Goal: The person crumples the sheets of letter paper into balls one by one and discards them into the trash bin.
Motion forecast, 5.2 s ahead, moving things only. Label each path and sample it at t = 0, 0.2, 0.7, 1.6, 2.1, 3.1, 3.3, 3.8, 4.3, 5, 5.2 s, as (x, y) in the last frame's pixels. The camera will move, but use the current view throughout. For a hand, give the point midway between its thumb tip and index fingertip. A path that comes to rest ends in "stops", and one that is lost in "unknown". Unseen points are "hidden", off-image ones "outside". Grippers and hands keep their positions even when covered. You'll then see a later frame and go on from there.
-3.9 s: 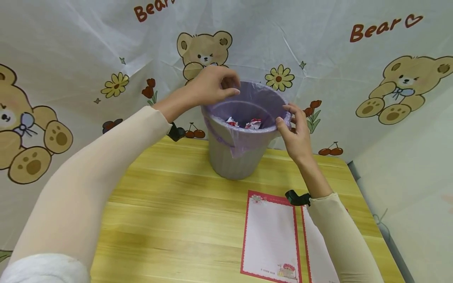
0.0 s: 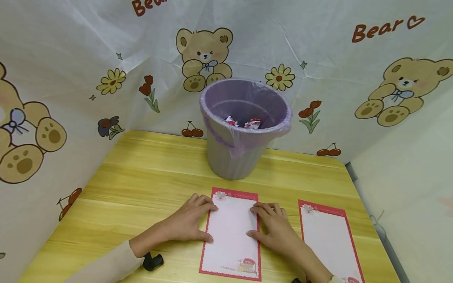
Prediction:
red-bordered letter paper: (232, 233) (230, 232) (230, 231) (227, 239) (232, 236) (241, 229) (241, 225) (239, 225) (240, 226) (237, 220) (236, 218)
left hand: (218, 226) (217, 224) (217, 222) (216, 226) (218, 223) (226, 213) (236, 216) (236, 211) (237, 207) (232, 212) (231, 210)
right hand: (252, 223) (250, 224) (251, 225) (250, 233) (257, 227) (264, 215) (247, 217) (244, 216) (243, 221) (246, 215) (246, 217)

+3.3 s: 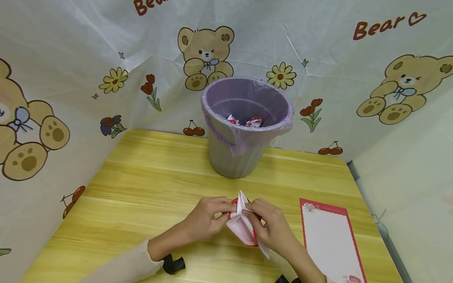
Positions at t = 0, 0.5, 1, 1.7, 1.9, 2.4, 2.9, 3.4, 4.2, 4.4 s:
red-bordered letter paper: (242, 222) (241, 222) (242, 224) (239, 217) (237, 216) (238, 217) (240, 215) (238, 218) (240, 210) (237, 212)
left hand: (237, 214) (237, 208) (238, 204) (234, 210) (232, 208) (233, 210) (239, 216) (233, 213) (227, 202) (230, 206)
right hand: (249, 214) (246, 213) (244, 218) (247, 212) (247, 215) (249, 219) (250, 218) (249, 219) (262, 220) (258, 222)

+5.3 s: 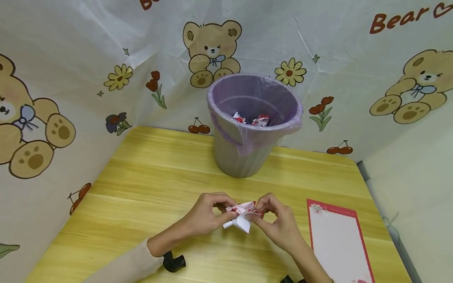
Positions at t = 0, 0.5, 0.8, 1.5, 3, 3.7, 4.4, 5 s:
right hand: (256, 216) (258, 217) (254, 215) (249, 220) (258, 217) (249, 217) (246, 222) (256, 214)

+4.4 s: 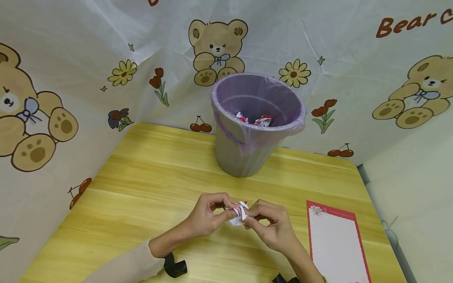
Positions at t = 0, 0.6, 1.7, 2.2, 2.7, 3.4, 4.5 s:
right hand: (248, 222) (257, 214) (244, 221) (246, 224) (246, 231) (249, 224) (250, 211)

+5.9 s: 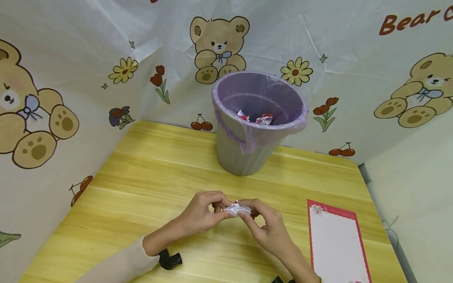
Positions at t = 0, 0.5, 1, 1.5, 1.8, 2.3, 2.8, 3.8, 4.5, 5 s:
red-bordered letter paper: (236, 208) (234, 209) (234, 211) (232, 212) (231, 212) (231, 219) (231, 219) (228, 215) (223, 196) (223, 183)
left hand: (235, 215) (232, 214) (231, 216) (229, 219) (228, 219) (228, 225) (227, 225) (225, 220) (219, 202) (218, 189)
right hand: (242, 211) (253, 202) (267, 187) (284, 167) (290, 153) (299, 127) (306, 104) stops

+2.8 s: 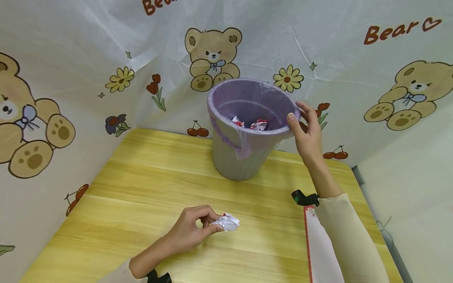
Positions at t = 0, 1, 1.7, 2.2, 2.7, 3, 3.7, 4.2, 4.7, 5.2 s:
red-bordered letter paper: (227, 222) (224, 219) (219, 200) (219, 188) (216, 163) (215, 150) (221, 132) (228, 114) (231, 99) (240, 91)
left hand: (224, 229) (221, 224) (215, 207) (214, 193) (211, 169) (209, 156) (215, 138) (221, 119) (226, 103) (236, 95)

